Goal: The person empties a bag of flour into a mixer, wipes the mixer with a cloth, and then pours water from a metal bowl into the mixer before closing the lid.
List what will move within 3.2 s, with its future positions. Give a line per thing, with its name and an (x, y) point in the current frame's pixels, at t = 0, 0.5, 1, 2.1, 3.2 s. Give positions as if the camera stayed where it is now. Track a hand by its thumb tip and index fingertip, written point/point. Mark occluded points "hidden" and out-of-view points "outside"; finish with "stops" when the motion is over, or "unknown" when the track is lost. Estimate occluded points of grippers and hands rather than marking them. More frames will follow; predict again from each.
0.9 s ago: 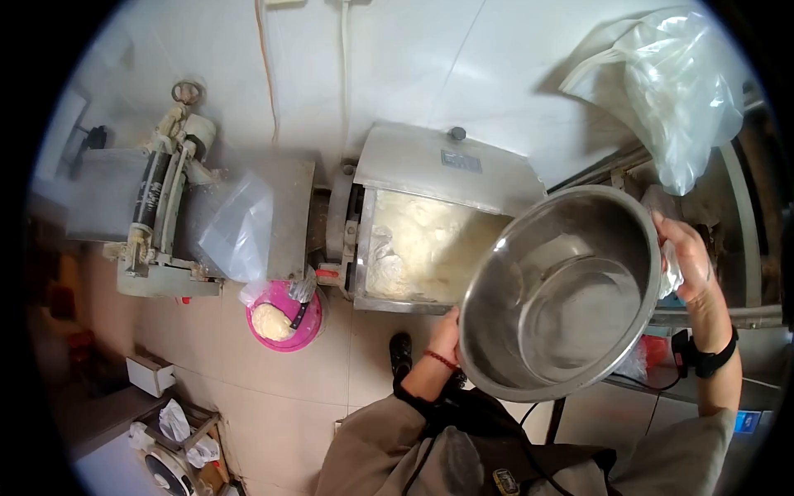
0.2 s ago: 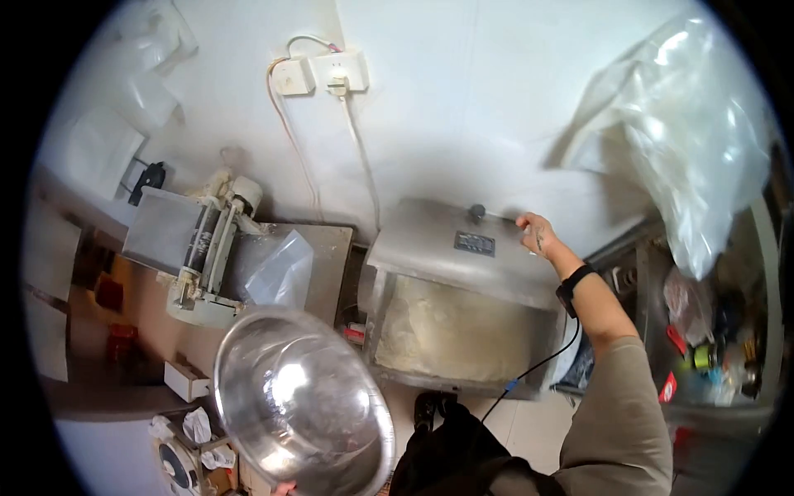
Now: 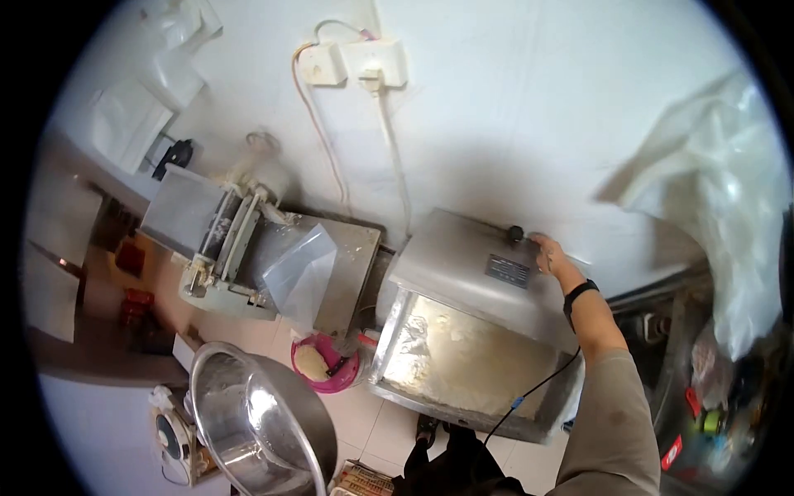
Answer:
large stainless steel bowl: (263, 422) (271, 446) (277, 424) (222, 354) (240, 381)
steel mixer lid with black knob: (486, 273) (480, 283) (486, 301) (444, 383) (438, 353)
small white cloth: (542, 262) (540, 269) (569, 273) (438, 442) (451, 434)
left hand: outside/(272, 486) outside (293, 491)/(291, 477) (198, 410)/(203, 403) (214, 429)/(222, 418)
right hand: (540, 250)/(534, 237) (516, 249)/(528, 248) (540, 247)/(540, 248) (472, 423)/(466, 419) (458, 397)/(466, 407)

